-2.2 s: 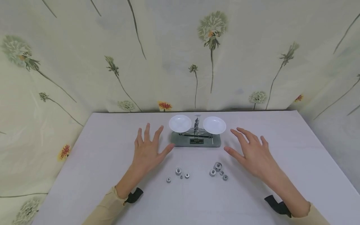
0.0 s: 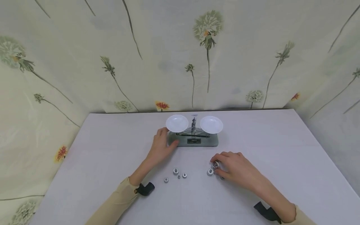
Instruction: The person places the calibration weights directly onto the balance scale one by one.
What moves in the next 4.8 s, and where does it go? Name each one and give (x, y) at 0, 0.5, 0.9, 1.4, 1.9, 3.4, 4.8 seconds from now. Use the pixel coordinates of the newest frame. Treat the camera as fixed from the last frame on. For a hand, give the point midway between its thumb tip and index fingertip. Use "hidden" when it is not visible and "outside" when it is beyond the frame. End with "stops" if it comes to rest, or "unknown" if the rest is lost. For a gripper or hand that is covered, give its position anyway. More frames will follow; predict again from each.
large silver calibration weight: (216, 165) (216, 165) (216, 165) (215, 165) (216, 161) (212, 137) (209, 127)
right hand: (219, 165) (219, 165) (218, 165) (218, 164) (220, 160) (218, 138) (214, 127)

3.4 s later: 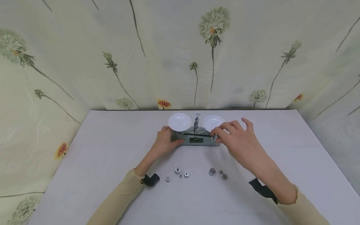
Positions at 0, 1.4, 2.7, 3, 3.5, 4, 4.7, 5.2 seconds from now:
large silver calibration weight: (216, 137) (213, 127) stops
right hand: (222, 138) (217, 127) (217, 125) (218, 123) (218, 124) (220, 127) (219, 134) (219, 144)

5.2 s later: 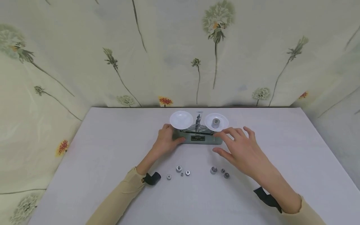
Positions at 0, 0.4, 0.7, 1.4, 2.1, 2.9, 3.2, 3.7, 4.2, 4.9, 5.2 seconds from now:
medium silver calibration weight: (214, 170) (214, 170) (214, 170) (214, 170) (214, 170) (214, 170) (214, 168) (214, 167) (214, 166) (214, 162) (214, 160)
right hand: (221, 142) (221, 146) (219, 152) (216, 160) (215, 164) (216, 168) (217, 167) (217, 168) (217, 167) (218, 162) (218, 160)

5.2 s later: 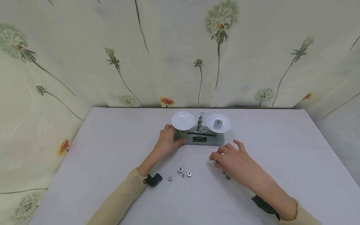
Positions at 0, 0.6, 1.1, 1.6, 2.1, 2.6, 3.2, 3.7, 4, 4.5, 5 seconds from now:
medium silver calibration weight: (216, 161) (216, 157) (216, 151) (217, 147) (220, 142) (221, 138) (220, 134) (221, 130) (220, 129) (219, 127) (219, 126)
right hand: (220, 162) (220, 157) (220, 153) (221, 148) (224, 143) (225, 139) (225, 136) (225, 132) (225, 131) (224, 129) (224, 128)

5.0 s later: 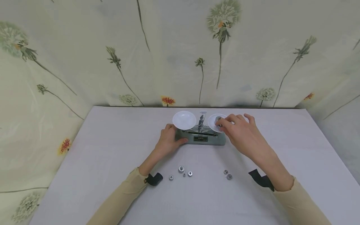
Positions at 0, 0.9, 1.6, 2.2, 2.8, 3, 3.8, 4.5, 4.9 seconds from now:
right hand: (226, 128) (228, 130) (229, 137) (229, 144) (228, 150) (226, 153) (224, 163) (225, 165) (226, 162)

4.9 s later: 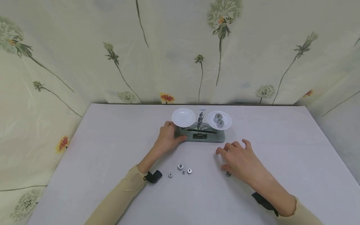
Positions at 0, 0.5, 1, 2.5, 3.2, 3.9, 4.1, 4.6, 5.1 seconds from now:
small silver calibration weight: hidden hidden hidden (224, 145) (227, 135) (227, 128) (226, 126) (224, 123) (224, 122)
right hand: (226, 160) (229, 160) (231, 160) (231, 145) (234, 136) (234, 129) (233, 127) (231, 123) (230, 123)

